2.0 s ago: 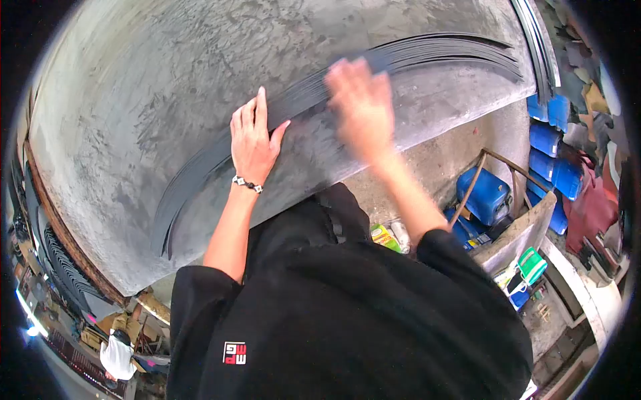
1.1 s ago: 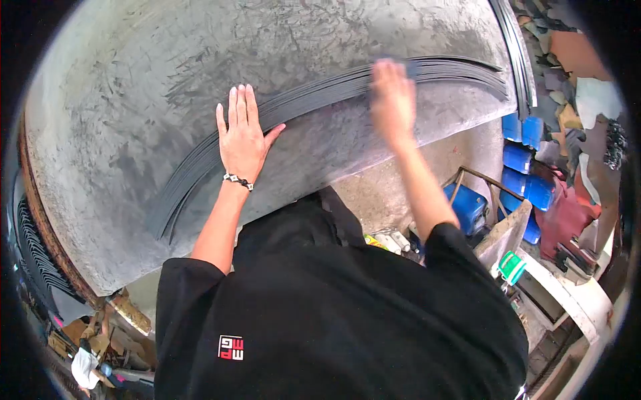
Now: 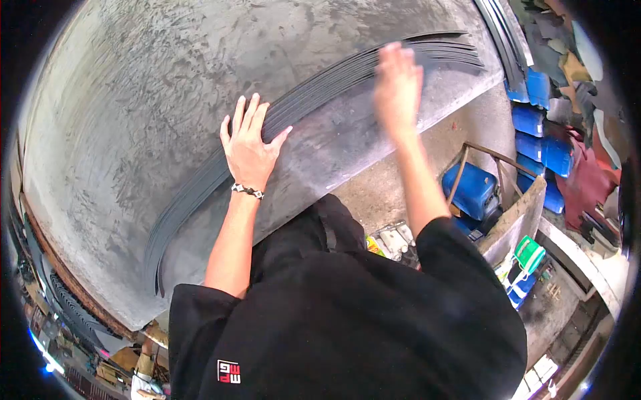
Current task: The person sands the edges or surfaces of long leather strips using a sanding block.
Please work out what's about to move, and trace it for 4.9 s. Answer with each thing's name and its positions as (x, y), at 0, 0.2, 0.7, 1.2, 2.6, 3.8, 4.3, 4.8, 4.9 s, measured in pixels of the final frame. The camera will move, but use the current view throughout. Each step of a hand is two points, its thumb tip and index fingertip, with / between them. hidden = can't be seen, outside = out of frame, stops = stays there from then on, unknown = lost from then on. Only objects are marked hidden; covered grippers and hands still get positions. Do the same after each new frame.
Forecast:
dark square sanding pad: (401, 68) (329, 95) (306, 115) (379, 83) (350, 86) (386, 67) (426, 56) (338, 99) (393, 75)
bundle of long black leather strips: (292, 104) (282, 113) (276, 111) (292, 106) (288, 109) (289, 108) (280, 115) (252, 138) (249, 139)
left hand: (286, 128)/(265, 104) (285, 126)/(264, 104) (286, 127)/(266, 104) (287, 127)/(266, 105) (288, 128)/(267, 105) (286, 127)/(265, 105) (255, 159)/(214, 120) (234, 170)/(198, 144) (234, 170)/(197, 145)
right hand: (364, 79)/(366, 57) (308, 115)/(306, 92) (305, 134)/(295, 108) (354, 99)/(352, 77) (331, 103)/(329, 78) (360, 87)/(360, 64) (400, 59)/(406, 41) (320, 118)/(316, 93) (356, 85)/(360, 64)

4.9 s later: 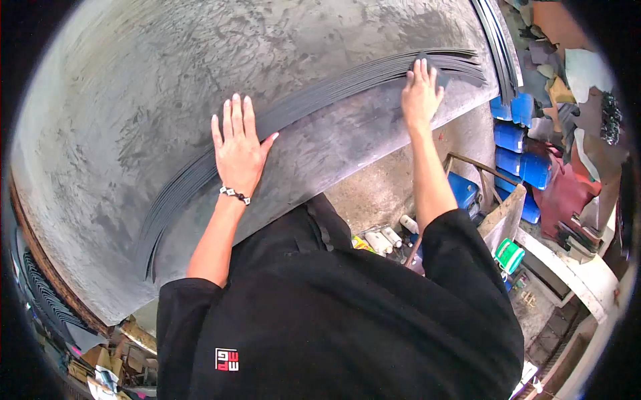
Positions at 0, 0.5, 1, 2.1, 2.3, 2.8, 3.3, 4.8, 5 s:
dark square sanding pad: (427, 76) (367, 84) (294, 113) (433, 69) (478, 95) (443, 103) (441, 105) (261, 127) (301, 103)
bundle of long black leather strips: (290, 108) (275, 117) (256, 128) (342, 80) (348, 77) (313, 96) (289, 102) (217, 151) (223, 145)
left hand: (275, 133)/(246, 97) (255, 145)/(221, 109) (252, 146)/(220, 112) (255, 145)/(225, 106) (304, 125)/(280, 83) (386, 102)/(379, 65) (200, 200)/(158, 211) (202, 180)/(165, 167) (204, 179)/(167, 166)
right hand: (395, 79)/(401, 62) (337, 98)/(344, 74) (281, 133)/(283, 104) (420, 73)/(426, 60) (476, 84)/(484, 78) (434, 95)/(445, 86) (434, 95)/(444, 85) (267, 149)/(260, 128) (295, 136)/(282, 114)

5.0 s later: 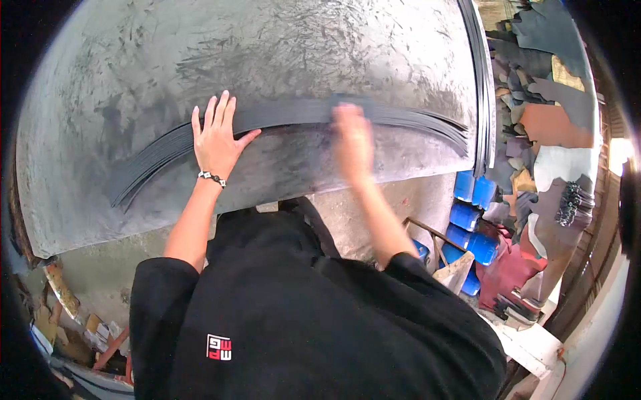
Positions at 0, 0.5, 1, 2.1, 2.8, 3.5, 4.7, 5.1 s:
dark square sanding pad: (351, 114) (389, 118) (424, 154) (418, 153) (418, 153) (418, 153) (415, 150) (412, 154)
bundle of long black leather strips: (280, 112) (313, 111) (376, 113) (430, 123) (411, 116) (424, 120) (396, 113) (392, 113)
left hand: (254, 128)/(233, 96) (253, 129)/(235, 99) (344, 131)/(352, 85) (418, 128)/(421, 108) (420, 128)/(424, 109) (421, 129)/(421, 109) (419, 129)/(428, 107) (423, 131)/(430, 112)
right hand: (341, 134)/(341, 113) (379, 129)/(382, 112) (413, 153)/(426, 142) (480, 150)/(473, 140) (482, 149)/(477, 140) (458, 149)/(470, 138) (429, 156)/(440, 138) (419, 163)/(429, 142)

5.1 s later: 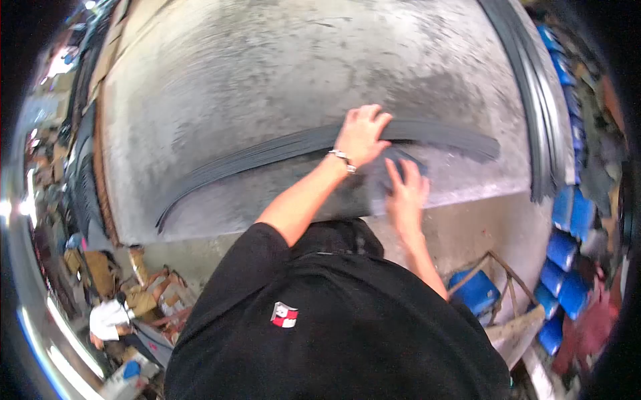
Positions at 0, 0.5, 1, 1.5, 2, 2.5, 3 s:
dark square sanding pad: (397, 178) (437, 181) (489, 170) (478, 156) (430, 152) (368, 155) (412, 152)
bundle of long black leather strips: (320, 138) (308, 140) (346, 136) (351, 133) (347, 136) (339, 132) (345, 134)
left hand: (387, 145)/(388, 116) (374, 172)/(375, 141) (353, 148)/(341, 113) stops
right hand: (393, 192)/(393, 160) (421, 195)/(428, 168) (469, 173)/(476, 147) (443, 155)/(448, 135) (402, 151)/(405, 130) (385, 160)/(383, 136) (398, 164)/(394, 136)

